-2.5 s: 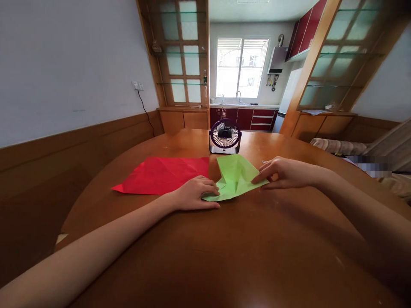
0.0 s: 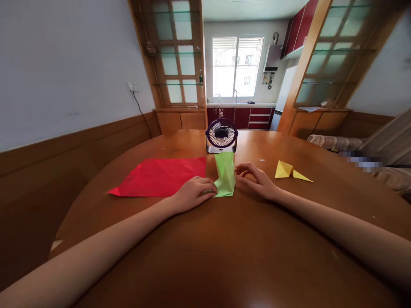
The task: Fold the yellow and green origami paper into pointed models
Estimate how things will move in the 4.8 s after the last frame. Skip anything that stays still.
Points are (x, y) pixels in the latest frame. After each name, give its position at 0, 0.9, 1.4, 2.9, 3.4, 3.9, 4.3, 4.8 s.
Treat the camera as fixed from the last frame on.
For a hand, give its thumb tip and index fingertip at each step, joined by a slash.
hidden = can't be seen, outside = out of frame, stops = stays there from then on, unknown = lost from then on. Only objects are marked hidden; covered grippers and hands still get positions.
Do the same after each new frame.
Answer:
green origami paper: (225, 175) (222, 176) (220, 178) stops
left hand: (215, 194)/(218, 194) (210, 196)/(215, 197) (207, 175)/(206, 191) (217, 194)/(202, 190) (221, 193)/(208, 182) (212, 198)/(202, 184) (209, 197)/(201, 189) (212, 197)/(202, 190)
right hand: (240, 179)/(236, 169) (238, 195)/(231, 195) (238, 203)/(229, 200) (238, 203)/(224, 199) (238, 203)/(225, 200) (239, 199)/(236, 203) stops

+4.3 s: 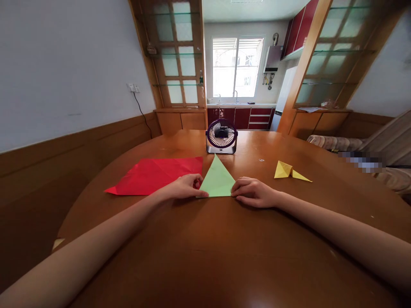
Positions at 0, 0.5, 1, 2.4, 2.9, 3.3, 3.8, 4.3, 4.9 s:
green origami paper: (217, 180) (217, 179) (217, 179) (217, 179) (217, 179) (218, 178) (222, 176) (228, 171) (226, 181)
left hand: (208, 196)/(201, 188) (211, 196)/(202, 189) (210, 196)/(196, 193) (210, 191)/(203, 186) (206, 194)/(205, 186) (208, 192)/(208, 191) (215, 184)/(212, 182) (201, 173)/(209, 173) (206, 183)/(216, 182)
right hand: (238, 199)/(232, 200) (237, 200)/(231, 201) (237, 200)/(232, 202) (237, 199)/(231, 201) (237, 199)/(231, 201) (237, 199)/(231, 201) (237, 199)/(230, 200) (241, 189)/(233, 190) (237, 181)/(237, 182)

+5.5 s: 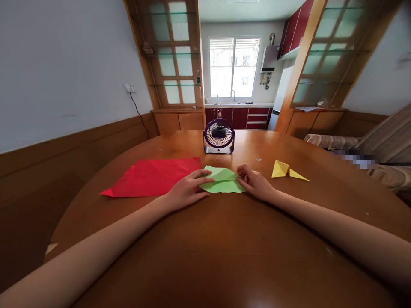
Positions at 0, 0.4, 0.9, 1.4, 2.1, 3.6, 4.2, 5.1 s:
green origami paper: (222, 181) (221, 179) (222, 178) (218, 174) (219, 173) (221, 176) (223, 169) (226, 177)
left hand: (210, 194)/(216, 182) (206, 185)/(214, 178) (206, 177)/(207, 175) (205, 177)/(205, 177) (208, 179)/(208, 170) (216, 186)/(222, 181) (210, 175)/(206, 173) (211, 178)/(211, 172)
right hand: (238, 179)/(238, 174) (237, 178)/(236, 177) (232, 193)/(227, 181) (237, 179)/(234, 180) (237, 183)/(231, 173) (231, 192)/(218, 181) (234, 180)/(232, 165) (237, 173)/(237, 166)

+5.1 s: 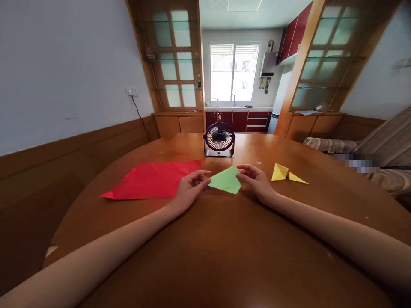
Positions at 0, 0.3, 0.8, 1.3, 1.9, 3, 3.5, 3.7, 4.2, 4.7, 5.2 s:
green origami paper: (227, 180) (230, 182) (233, 186) (234, 187) (223, 191) (224, 194) (223, 193) (223, 193) (222, 193) (223, 186) (223, 197)
left hand: (212, 181)/(212, 175) (217, 190)/(219, 179) (216, 190)/(218, 181) (216, 189)/(218, 182) (206, 184)/(209, 184) (227, 214)/(222, 187) (220, 197)/(221, 187) (214, 191)/(217, 189) (214, 194)/(217, 189) (217, 189)/(215, 181) (219, 189)/(219, 174)
right hand: (238, 175)/(237, 169) (237, 175)/(234, 172) (236, 177)/(236, 180) (234, 183)/(236, 181) (230, 192)/(223, 184) (228, 212)/(221, 186) (240, 230)/(225, 197) (237, 222)/(228, 204) (227, 202)/(231, 197) (233, 186)/(233, 170) (233, 192)/(231, 167)

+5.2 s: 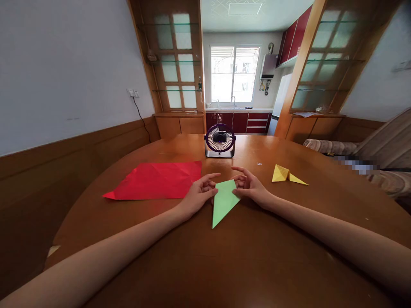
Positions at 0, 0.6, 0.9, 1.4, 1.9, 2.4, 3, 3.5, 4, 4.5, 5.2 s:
green origami paper: (224, 198) (223, 190) (224, 192) (225, 189) (224, 196) (225, 202) (226, 202) (222, 199) (219, 190) (224, 182) (218, 187)
left hand: (220, 190)/(220, 175) (213, 185)/(216, 178) (215, 185)/(218, 179) (217, 185)/(218, 183) (215, 190)/(217, 184) (220, 199)/(225, 199) (224, 206)/(226, 199) (227, 207)/(225, 198) (219, 205)/(221, 199) (212, 189)/(217, 185) (212, 186)/(214, 179)
right hand: (234, 194)/(232, 168) (234, 187)/(229, 178) (236, 183)/(231, 178) (236, 179)/(232, 179) (231, 187)/(230, 186) (230, 196)/(229, 198) (233, 199)/(235, 204) (234, 199)/(232, 203) (233, 199)/(226, 194) (238, 186)/(231, 176) (235, 193)/(228, 191)

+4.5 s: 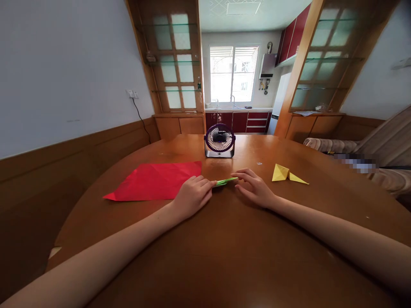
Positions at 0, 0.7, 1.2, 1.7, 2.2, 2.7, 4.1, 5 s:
green origami paper: (223, 182) (218, 187) (220, 192) (223, 199) (225, 198) (223, 195) (225, 200) (224, 200)
left hand: (212, 189)/(217, 185) (212, 186)/(214, 179) (209, 194)/(220, 190) (212, 203)/(221, 195) (217, 199)/(219, 196) (212, 191)/(215, 176) (219, 202)/(228, 191) (219, 201)/(226, 191)
right hand: (238, 186)/(230, 176) (234, 192)/(228, 191) (233, 196)/(229, 197) (236, 202)/(228, 193) (234, 191)/(231, 194) (234, 190)/(229, 184) (238, 208)/(228, 213) (237, 228)/(247, 233)

